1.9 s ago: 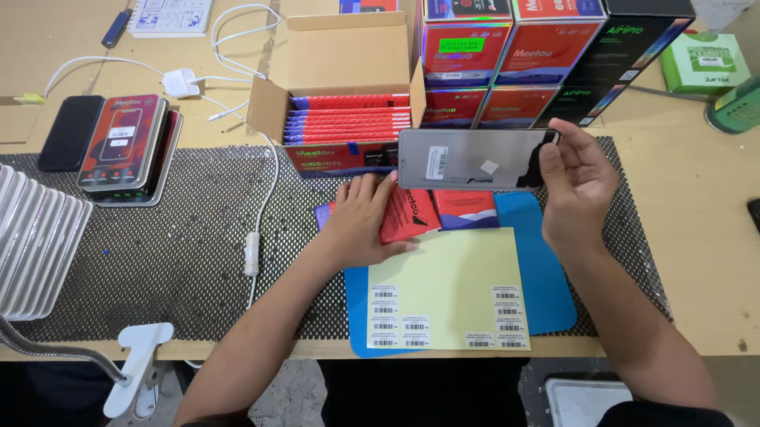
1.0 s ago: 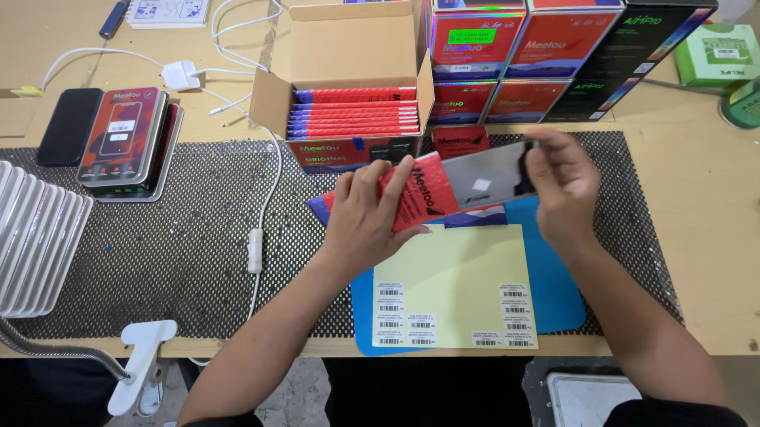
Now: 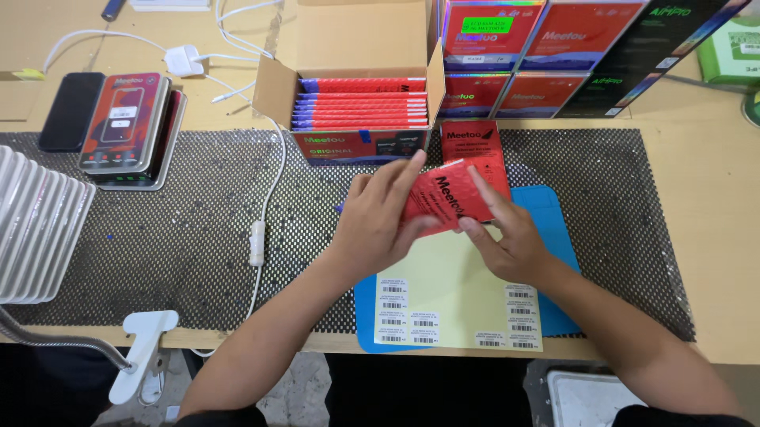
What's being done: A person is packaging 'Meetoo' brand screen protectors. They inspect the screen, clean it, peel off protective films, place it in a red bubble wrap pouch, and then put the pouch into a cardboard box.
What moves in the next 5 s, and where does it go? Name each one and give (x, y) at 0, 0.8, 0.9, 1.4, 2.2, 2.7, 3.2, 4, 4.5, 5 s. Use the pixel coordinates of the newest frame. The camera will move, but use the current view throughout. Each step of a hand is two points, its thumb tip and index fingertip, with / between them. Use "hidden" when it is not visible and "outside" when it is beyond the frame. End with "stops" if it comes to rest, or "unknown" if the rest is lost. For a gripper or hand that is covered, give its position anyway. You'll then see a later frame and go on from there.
red bubble wrap pouch: (425, 199) (357, 75) (357, 69) (362, 101) (373, 122) hidden hidden hidden hidden hidden
red bubble wrap pouch: (475, 154) (475, 154) (475, 154) (475, 154) (475, 154) (482, 175) (528, 135) (419, 199) (421, 209) (415, 200)
left hand: (441, 227)/(426, 162) (347, 93)/(348, 60) (352, 84)/(352, 54) (355, 105)/(360, 78) (383, 146)/(364, 102) (440, 200)/(431, 184) (458, 241)/(430, 162) (437, 221)/(430, 167) (421, 238)/(451, 184) (437, 240)/(422, 184)
right hand: (471, 230)/(475, 181) (390, 159)/(399, 130) (384, 152)/(401, 121) (410, 167)/(413, 140) (498, 180)/(528, 155) (496, 191)/(507, 164) (535, 187)/(564, 156) (504, 230)/(496, 198) (476, 220)/(474, 219) (618, 142)/(595, 135)

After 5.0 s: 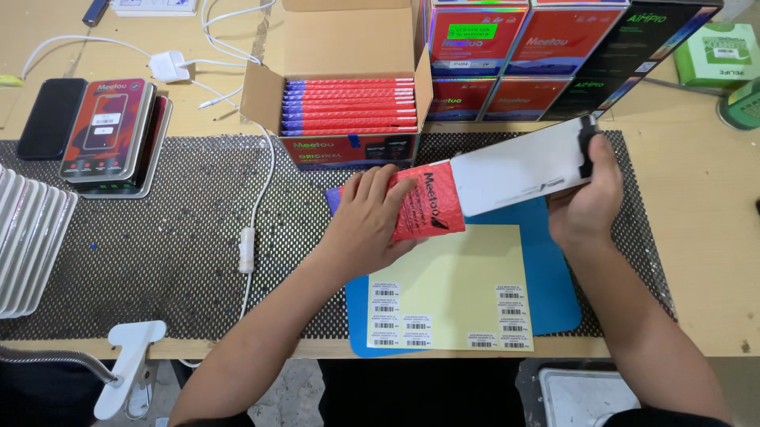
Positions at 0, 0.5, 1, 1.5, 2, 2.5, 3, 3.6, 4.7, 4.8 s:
red bubble wrap pouch: (406, 204) (393, 205) (390, 199) stops
phone screen with silver back: (520, 168) (492, 162) (408, 185) (407, 175) (404, 184) (415, 196) (415, 196) (408, 184) (453, 236) (449, 240)
left hand: (428, 244)/(412, 188) (415, 246)/(409, 209) (403, 211)/(404, 187) (440, 252)/(410, 191) (440, 265)/(398, 188) (451, 275)/(409, 203) (449, 274)/(407, 199) (444, 265)/(405, 199) (452, 306)/(435, 256) (459, 292)/(445, 274)
right hand: (602, 145)/(580, 139) (562, 158)/(546, 150) (462, 240)/(464, 227) (459, 259)/(459, 247) (459, 274)/(459, 266) (468, 294)/(465, 285) (468, 295)/(466, 285) (467, 288)/(461, 251) (486, 275)/(469, 279) (483, 279)/(468, 280)

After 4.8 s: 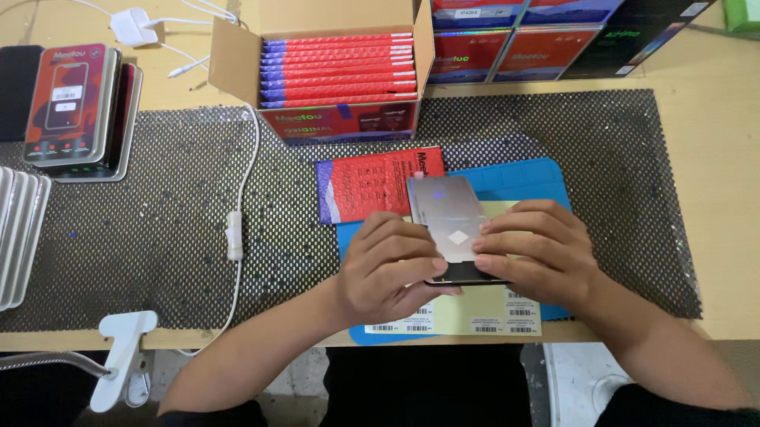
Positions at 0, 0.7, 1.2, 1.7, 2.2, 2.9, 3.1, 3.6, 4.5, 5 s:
phone screen with silver back: (451, 229) (450, 249) (463, 240) (465, 193) (461, 182) (452, 219) (453, 221) (464, 247) (463, 299) (444, 217)
left hand: (462, 291)/(446, 272) (446, 292)/(444, 291) (423, 338)/(431, 260) (449, 270)/(456, 217) (439, 235)/(451, 177) (436, 250)/(467, 247) (438, 251)/(460, 250) (450, 262)/(469, 198) (448, 279)/(483, 229) (436, 241)/(436, 169)
right hand: (490, 270)/(472, 273) (495, 295)/(481, 284) (504, 293)/(498, 291) (488, 272)/(484, 271) (481, 279)/(482, 275) (446, 296)/(450, 247) (446, 294)/(452, 252) (451, 279)/(463, 277) (453, 260)/(452, 287) (443, 286)/(445, 225)

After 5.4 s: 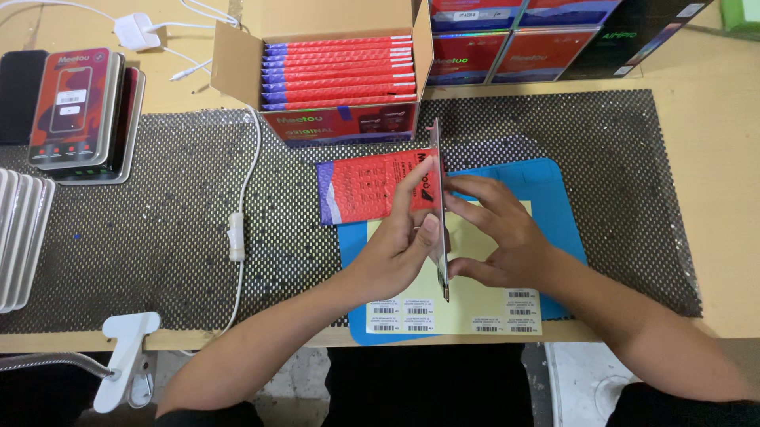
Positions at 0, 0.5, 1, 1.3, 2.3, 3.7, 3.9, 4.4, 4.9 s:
phone screen with silver back: (441, 211) (438, 229) (435, 232) (438, 235) (474, 191) (471, 187) (456, 174) (446, 215) (473, 233)
left hand: (427, 226)/(428, 174) (435, 229)/(426, 208) (428, 219)/(425, 232) (430, 221)/(417, 235) (405, 202)/(420, 199) (391, 186)/(403, 187) (377, 191)/(394, 190) (420, 238)/(450, 242) (439, 234)/(444, 239)
right hand: (443, 284)/(440, 205) (435, 297)/(439, 200) (445, 295)/(431, 202) (457, 295)/(432, 209) (580, 183)/(508, 169) (588, 195)/(490, 221) (588, 182)/(540, 203) (487, 198)/(461, 204) (458, 236)/(455, 224)

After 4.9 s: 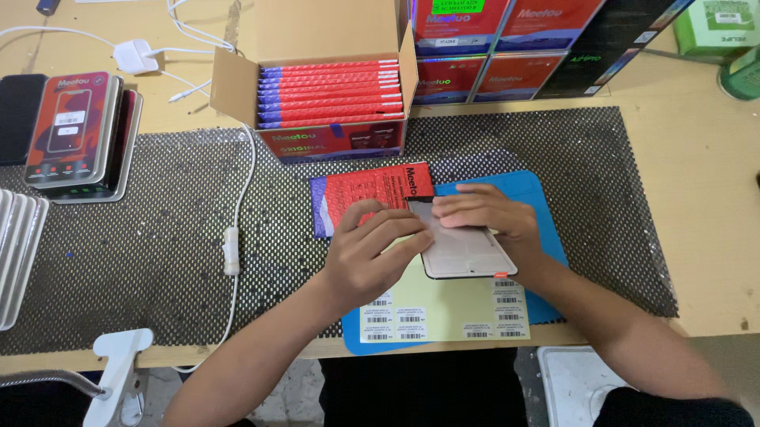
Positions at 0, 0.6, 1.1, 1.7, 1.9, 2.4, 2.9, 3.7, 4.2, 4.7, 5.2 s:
phone screen with silver back: (461, 241) (423, 204) (444, 203) (447, 227) (444, 198) (464, 199) (467, 200) (402, 135) (372, 117) (397, 120) (406, 127)
clear Meetoo protective film: hidden (423, 204) (444, 203) (447, 227) (444, 198) (464, 199) (469, 200) (424, 195) (469, 196) (481, 206) (479, 205)
left hand: (429, 241)/(434, 246) (394, 218)/(401, 214) (425, 231)/(444, 211) (407, 220)/(426, 238) (404, 227)/(432, 208) (452, 269)/(449, 209) (448, 271)/(458, 212) (417, 225)/(385, 180) (402, 217)/(367, 175) (409, 230)/(382, 186) (410, 232)/(389, 188)
right hand: (447, 244)/(444, 233) (452, 230)/(444, 223) (463, 227)/(464, 247) (467, 207)/(460, 261) (468, 217)/(460, 257) (518, 156)/(509, 136) (524, 151)/(518, 141) (473, 239)/(472, 237) (565, 184)/(564, 183) (566, 179)/(565, 178) (559, 180)/(557, 179)

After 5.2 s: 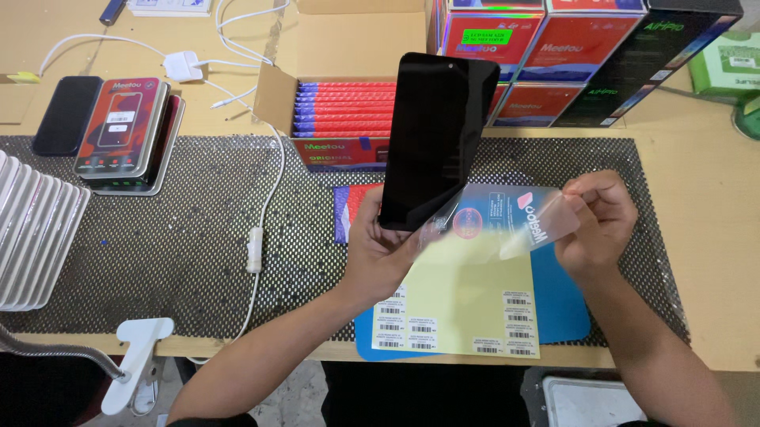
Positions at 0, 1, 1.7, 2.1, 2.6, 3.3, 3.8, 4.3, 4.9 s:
phone screen with silver back: (435, 142) (423, 139) (424, 139) (448, 160) (480, 233) (463, 235) (473, 219) (458, 171) (463, 150)
clear Meetoo protective film: (496, 221) (489, 217) (487, 214) (487, 192) (485, 219) (470, 222) (484, 210) (476, 194) (477, 212)
left hand: (431, 239)/(414, 197) (428, 232)/(407, 200) (429, 234)/(409, 194) (431, 227)/(431, 222) (435, 239)/(445, 252) (406, 202)/(423, 217) (419, 209)/(423, 236) (423, 214)/(426, 203) (430, 232)/(420, 200)
right hand: (574, 201)/(573, 200) (569, 204)/(567, 202) (578, 196)/(575, 194) (573, 186)/(573, 190) (548, 184)/(546, 187) (550, 223)/(550, 228) (563, 203)/(562, 205) (557, 201)/(560, 204) (562, 200)/(564, 197)

